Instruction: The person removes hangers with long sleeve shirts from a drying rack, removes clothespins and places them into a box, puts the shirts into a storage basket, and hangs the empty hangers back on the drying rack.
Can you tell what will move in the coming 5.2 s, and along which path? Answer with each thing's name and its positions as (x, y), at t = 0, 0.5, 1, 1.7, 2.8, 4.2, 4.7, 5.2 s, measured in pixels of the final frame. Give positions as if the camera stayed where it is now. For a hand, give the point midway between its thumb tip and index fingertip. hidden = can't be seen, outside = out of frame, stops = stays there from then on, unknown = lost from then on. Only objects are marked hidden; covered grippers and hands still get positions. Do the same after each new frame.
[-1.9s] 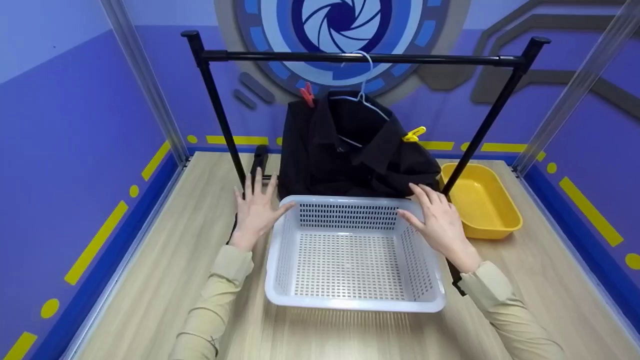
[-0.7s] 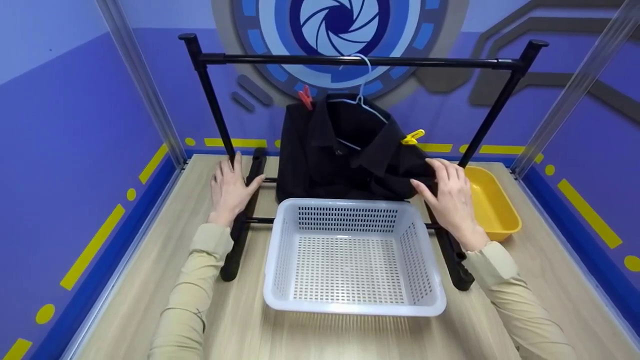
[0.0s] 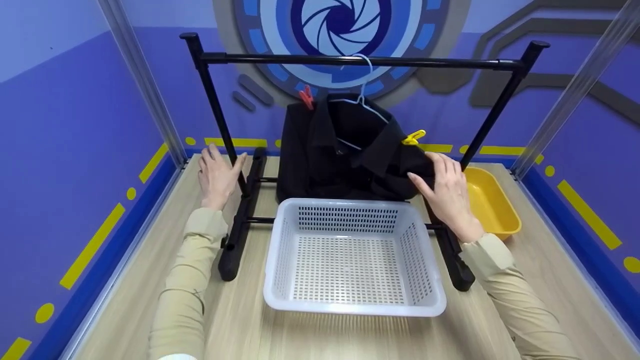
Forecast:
yellow clothespin: (414, 137) (414, 137) (414, 137) (414, 137) (411, 139) (426, 131) (437, 125) (444, 130)
right hand: (421, 169) (422, 167) (421, 163) (422, 160) (419, 161) (438, 153) (448, 147) (455, 153)

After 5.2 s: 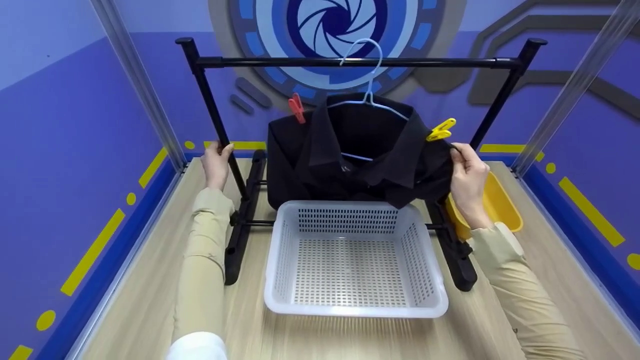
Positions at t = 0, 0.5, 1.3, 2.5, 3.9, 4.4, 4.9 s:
black long sleeve shirt: (356, 162) (360, 164) (360, 172) (358, 189) (353, 207) (352, 212) (351, 217)
light blue hanger: (368, 100) (375, 103) (374, 114) (367, 138) (362, 163) (360, 169) (359, 176)
yellow clothespin: (441, 130) (452, 132) (452, 141) (443, 161) (433, 182) (431, 187) (427, 192)
red clothespin: (297, 108) (296, 114) (293, 129) (289, 157) (289, 183) (289, 189) (289, 195)
right hand: (453, 153) (462, 153) (462, 162) (455, 180) (445, 200) (442, 205) (439, 211)

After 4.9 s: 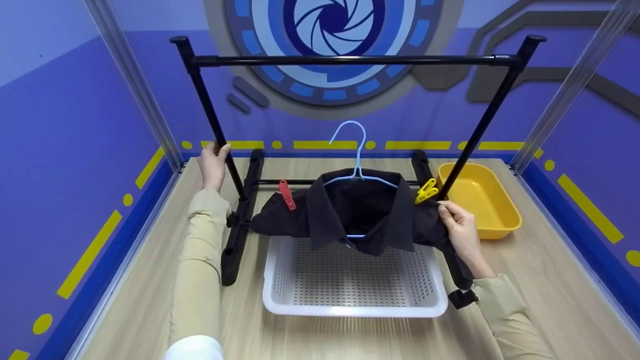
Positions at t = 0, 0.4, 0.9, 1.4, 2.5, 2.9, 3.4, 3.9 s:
light blue hanger: (357, 175) (356, 179) (354, 183) (353, 186) stops
yellow clothespin: (426, 191) (424, 195) (422, 198) (420, 200) (418, 203) stops
red clothespin: (287, 195) (287, 199) (287, 203) (287, 208) stops
left hand: (233, 148) (234, 148) (233, 149) (234, 148) (234, 152) (232, 170) (246, 181) (268, 195)
right hand: (438, 210) (437, 213) (436, 216) (434, 218) (432, 223) stops

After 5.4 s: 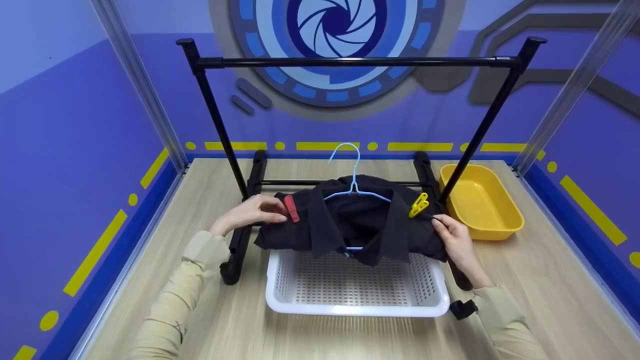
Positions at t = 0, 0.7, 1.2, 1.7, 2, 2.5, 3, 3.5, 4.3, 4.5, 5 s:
right hand: (433, 225) (433, 226) (433, 228) (432, 227) (432, 226) (431, 220) (428, 211) stops

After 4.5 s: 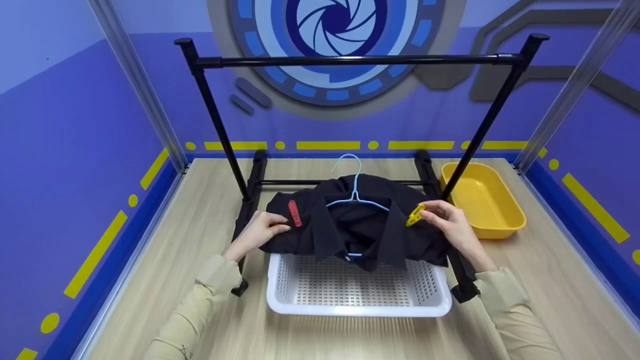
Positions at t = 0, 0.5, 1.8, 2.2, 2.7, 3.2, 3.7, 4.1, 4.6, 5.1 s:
yellow clothespin: (415, 215) (418, 216) (431, 210) (437, 207) (448, 203) (461, 204) (469, 203) (474, 205) (477, 212) (477, 215)
right hand: (424, 214) (428, 213) (446, 209) (449, 206) (458, 206) (467, 205) (473, 205) (478, 207) (479, 213) (476, 219)

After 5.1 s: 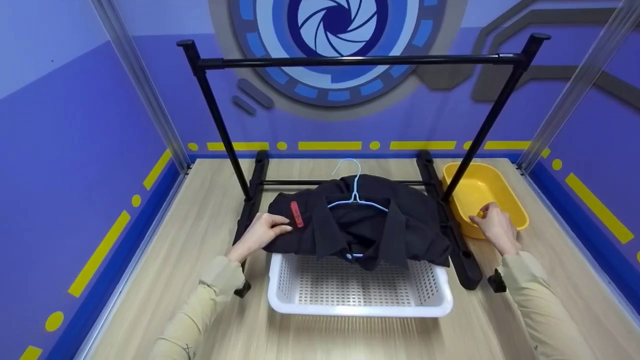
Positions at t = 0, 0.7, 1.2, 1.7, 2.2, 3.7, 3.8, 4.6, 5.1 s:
right hand: (478, 219) (477, 220) (473, 211) (459, 201) (443, 195) (366, 195) (359, 194) (316, 200) (298, 204)

